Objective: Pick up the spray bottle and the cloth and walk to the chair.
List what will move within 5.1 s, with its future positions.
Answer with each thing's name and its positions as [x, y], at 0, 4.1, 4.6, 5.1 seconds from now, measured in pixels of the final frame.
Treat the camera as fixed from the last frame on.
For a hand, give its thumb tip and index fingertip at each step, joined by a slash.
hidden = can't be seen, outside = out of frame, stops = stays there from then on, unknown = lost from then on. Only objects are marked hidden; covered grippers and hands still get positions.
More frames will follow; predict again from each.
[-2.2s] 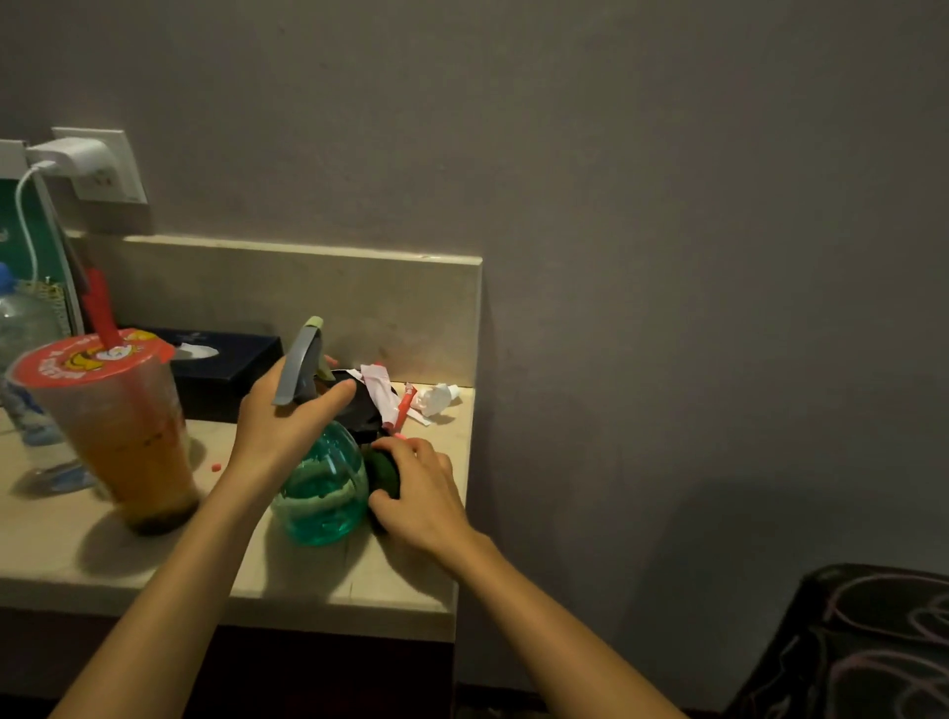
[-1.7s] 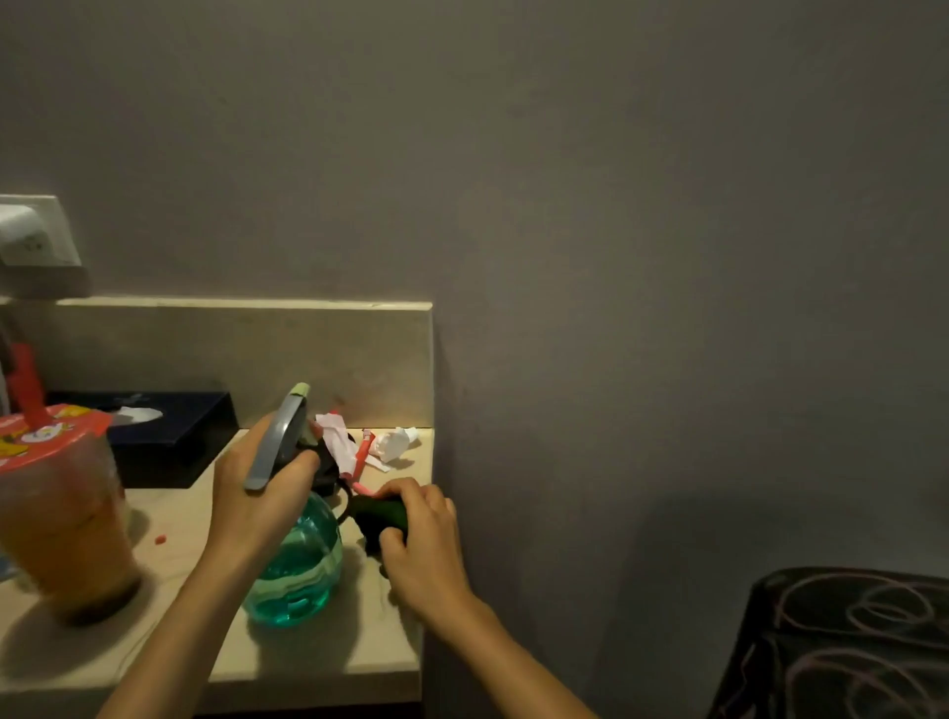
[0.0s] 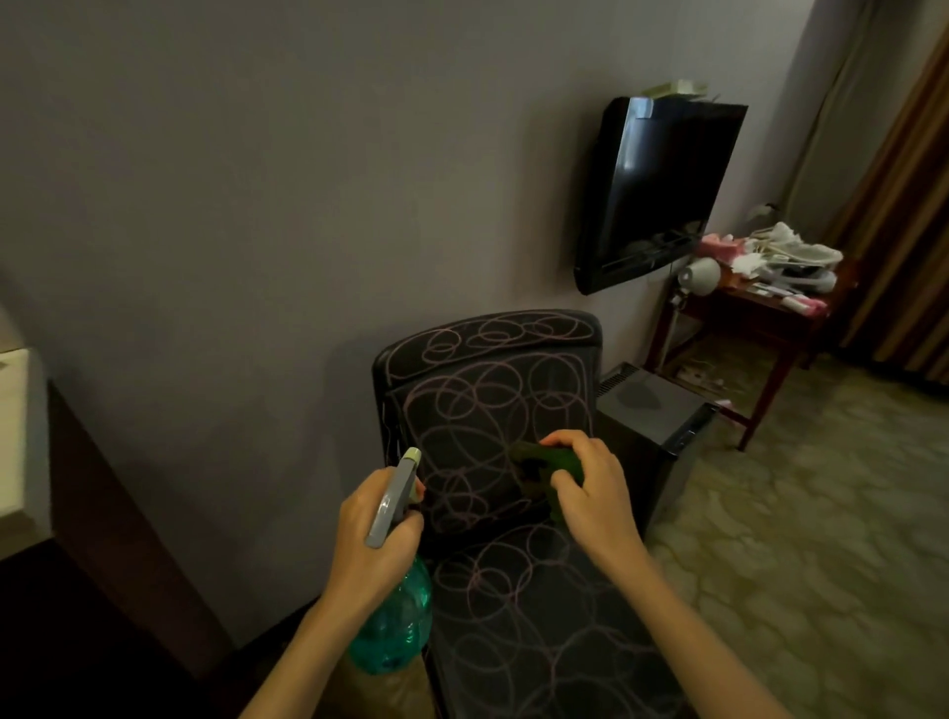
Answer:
green spray bottle: [391, 596] outside [303, 675] [301, 606]
dark green cloth: [546, 467] outside [484, 684] [491, 630]
left hand: [410, 515]/[421, 504] [330, 673]/[330, 674] [336, 626]/[333, 631] [332, 545]/[330, 550]
right hand: [551, 470]/[538, 443] outside/[535, 696] [492, 693]/[498, 654] [504, 636]/[499, 604]

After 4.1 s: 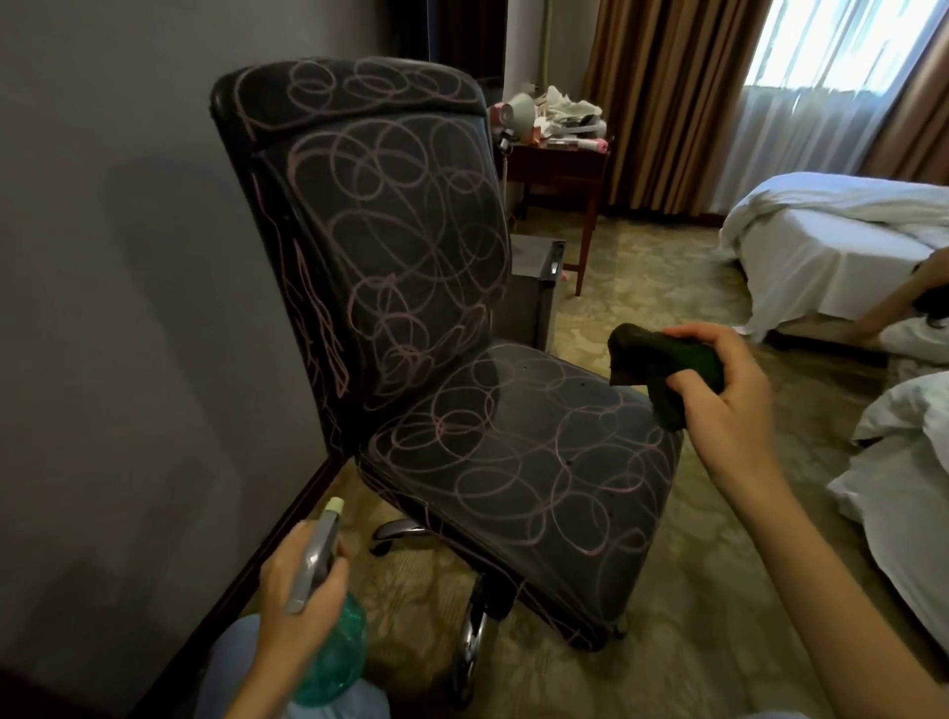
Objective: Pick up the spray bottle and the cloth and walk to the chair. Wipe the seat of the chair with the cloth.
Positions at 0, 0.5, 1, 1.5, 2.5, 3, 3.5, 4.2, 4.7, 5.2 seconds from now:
green spray bottle: [326, 630] [305, 544] [262, 413] [244, 447] [285, 514] [302, 544] [300, 575] [304, 582] [292, 561] [292, 561]
dark green cloth: [663, 366] [597, 360] [575, 306] [526, 341] [391, 442] [355, 479] [329, 506] [335, 509] [378, 441] [364, 445]
left hand: [336, 552]/[339, 548] [320, 484]/[321, 485] [268, 353]/[270, 357] [251, 403]/[258, 387] [288, 481]/[287, 475] [303, 514]/[298, 522] [301, 557]/[295, 565] [297, 578]/[294, 571] [313, 488]/[325, 474] [332, 473]/[343, 455]
right hand: [669, 375]/[661, 331] [605, 370]/[592, 326] [582, 316]/[569, 273] [532, 348]/[517, 311] [397, 452]/[382, 423] [359, 490]/[344, 464] [329, 518]/[320, 495] [333, 520]/[327, 497] [378, 435]/[374, 422] [361, 448]/[357, 440]

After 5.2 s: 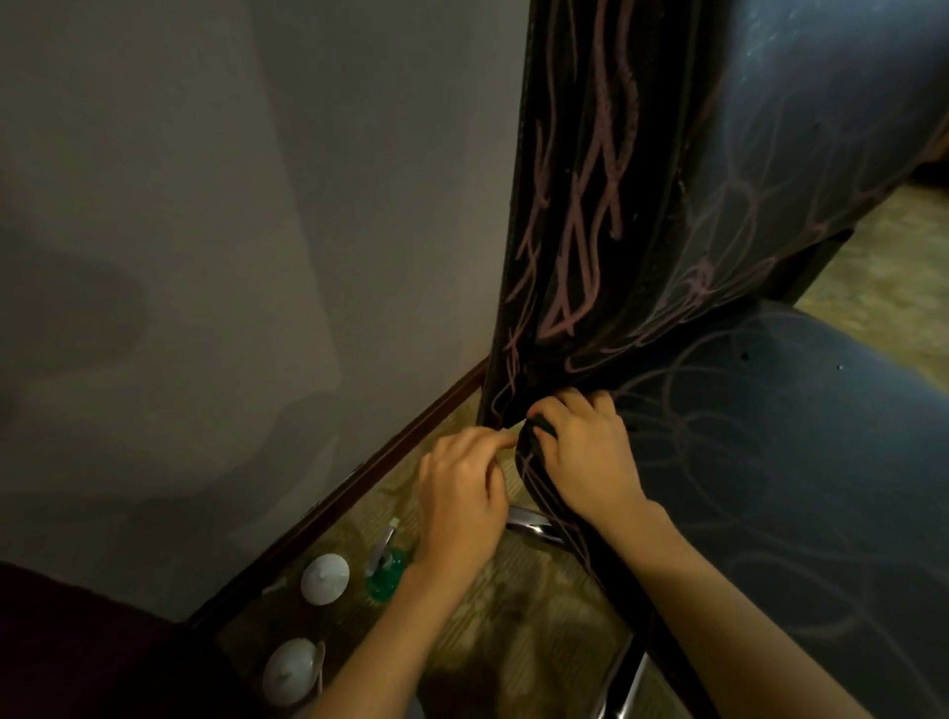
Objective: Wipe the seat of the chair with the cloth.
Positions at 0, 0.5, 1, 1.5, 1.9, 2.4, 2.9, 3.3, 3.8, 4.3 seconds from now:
dark green cloth: [546, 426] [617, 497] [532, 420] [555, 452] [630, 529] [553, 424] [569, 410] [552, 428] [581, 501] [648, 472]
left hand: [487, 461]/[512, 437] [518, 511]/[540, 485] [462, 458]/[479, 432] [491, 458]/[495, 422] [492, 453]/[495, 421] [515, 472]/[535, 443] [515, 475]/[536, 443] [506, 478]/[530, 446] [510, 489]/[532, 467] [529, 474]/[535, 465]
right hand: [540, 430]/[535, 412] [608, 524]/[598, 498] [537, 429]/[524, 405] [565, 461]/[546, 444] [625, 540]/[605, 524] [556, 447]/[539, 429] [571, 437]/[561, 416] [557, 421]/[544, 406] [583, 499]/[560, 464] [645, 468]/[627, 445]

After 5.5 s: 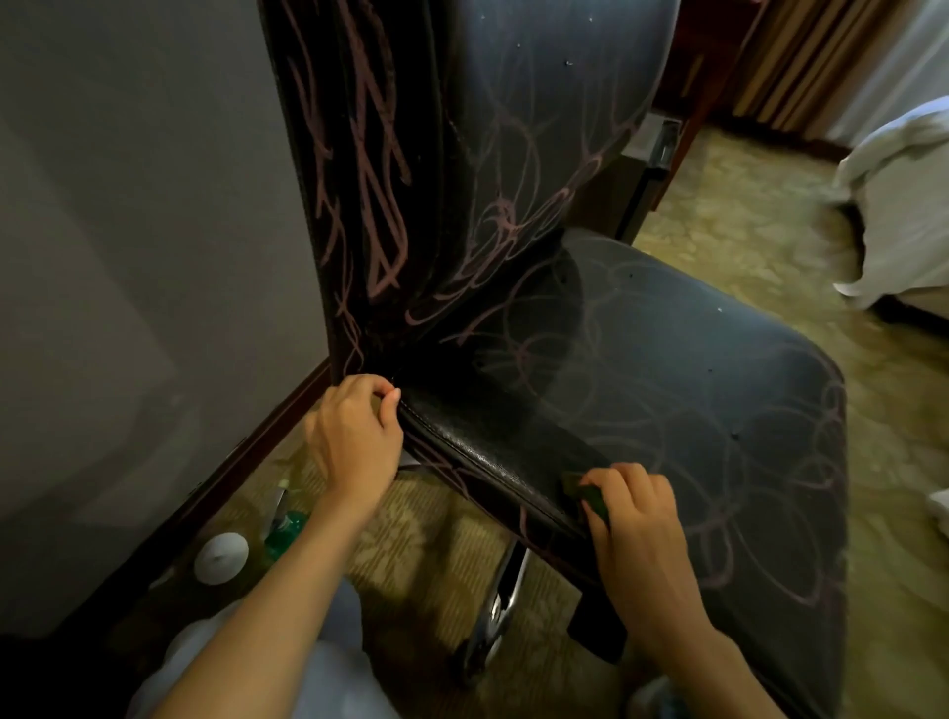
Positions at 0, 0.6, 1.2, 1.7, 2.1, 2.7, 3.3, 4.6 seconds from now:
dark green cloth: [589, 497] [521, 475] [671, 572] [619, 495] [571, 530] [669, 615] [685, 541] outside
black swivel chair with pink scribbles: [526, 297] [541, 306] [546, 312] [569, 312] [578, 313] [593, 313] [594, 315] [628, 333]
left hand: [391, 390]/[390, 391] [457, 445]/[454, 445] [457, 445]/[456, 448] [444, 415]/[441, 420] [508, 465]/[508, 473] [497, 454]/[499, 463] [533, 496]/[539, 502] [533, 506]/[534, 508]
right hand: [587, 512]/[584, 485] [525, 495]/[516, 461] [663, 596]/[666, 563] [610, 494]/[594, 461] [569, 525]/[559, 513] [660, 613]/[636, 587] [684, 537]/[676, 521] outside

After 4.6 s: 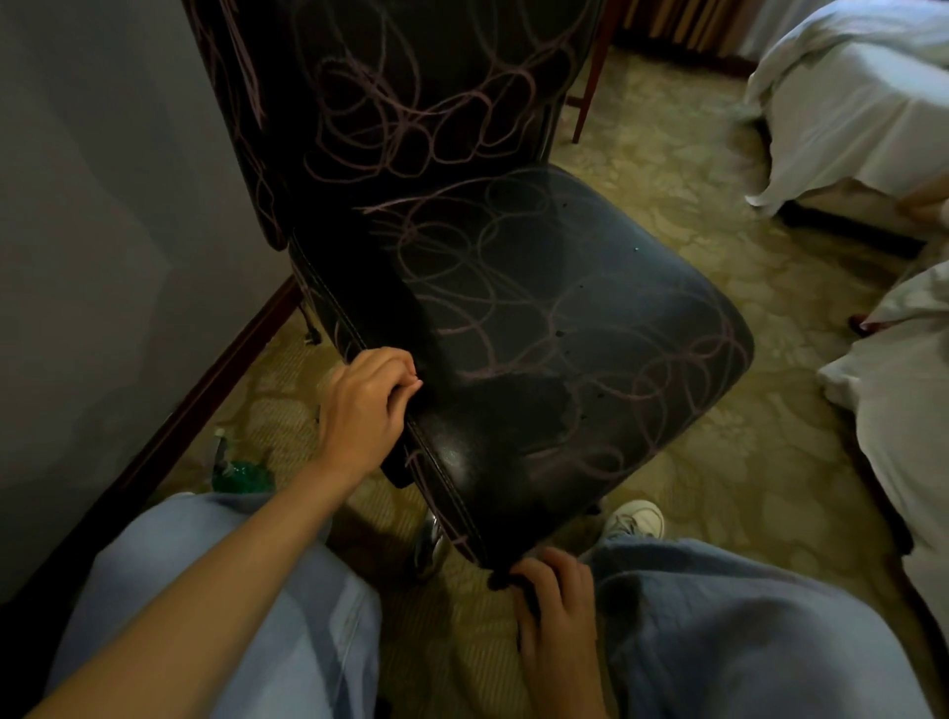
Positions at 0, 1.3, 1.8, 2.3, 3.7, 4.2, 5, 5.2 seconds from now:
dark green cloth: [520, 586] [448, 533] [468, 523] [438, 544] [465, 504] [387, 347] [377, 303] [380, 314]
black swivel chair with pink scribbles: [474, 222] [490, 237] [493, 244] [488, 255] [467, 232] [470, 210] [466, 198] [472, 198]
left hand: [413, 385]/[413, 386] [396, 384]/[396, 389] [380, 371]/[376, 376] [378, 428]/[372, 432] [359, 387]/[361, 377] [355, 328]/[348, 320] [362, 329]/[356, 321] [349, 310]/[338, 285]
right hand: [506, 588]/[511, 558] [420, 553]/[425, 522] [456, 527]/[453, 517] [417, 561]/[420, 531] [453, 521]/[459, 500] [374, 350]/[379, 336] [378, 310]/[379, 289] [377, 314]/[378, 296]

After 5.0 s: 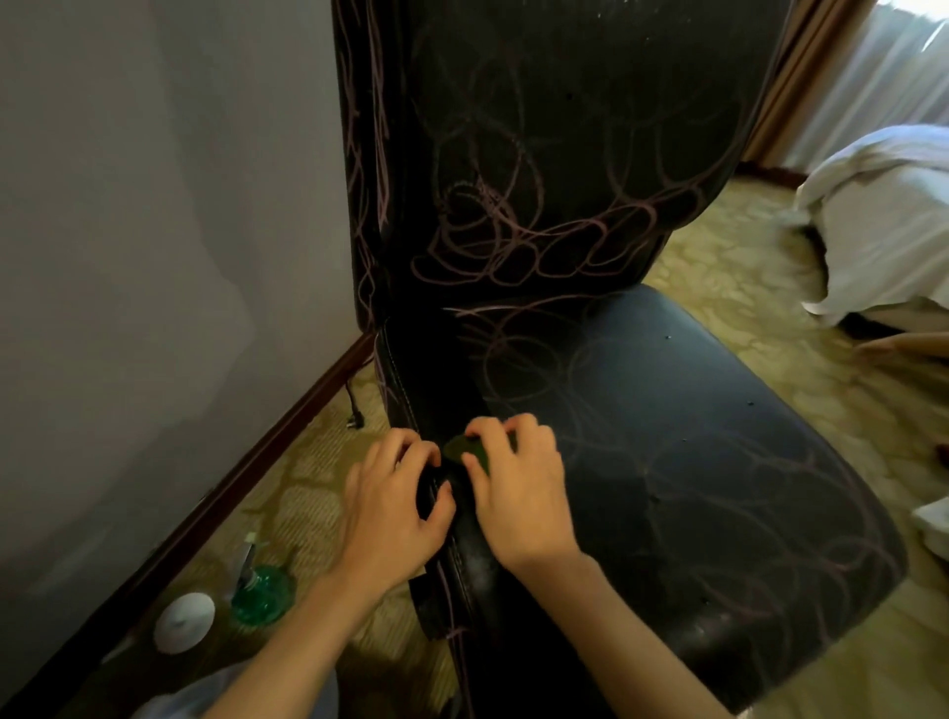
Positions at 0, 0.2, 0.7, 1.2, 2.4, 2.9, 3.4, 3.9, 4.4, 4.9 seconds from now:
dark green cloth: [467, 449] [467, 459] [488, 470] [533, 404] [436, 379] [553, 365] [403, 348] [515, 327] [415, 314] [483, 308]
left hand: [448, 481]/[439, 464] [436, 456]/[422, 417] [439, 458]/[422, 420] [435, 460]/[422, 417] [437, 458]/[417, 411] [441, 453]/[420, 411] [434, 458]/[415, 410] [434, 458]/[424, 412] [444, 461]/[434, 420] [445, 473]/[437, 432]
right hand: [468, 457]/[470, 433] [464, 460]/[465, 437] [487, 471]/[479, 455] [521, 411]/[526, 398] [437, 381]/[434, 366] [556, 363]/[558, 350] [392, 345]/[397, 333] [509, 319]/[522, 313] [411, 307]/[419, 297] [476, 300]/[481, 293]

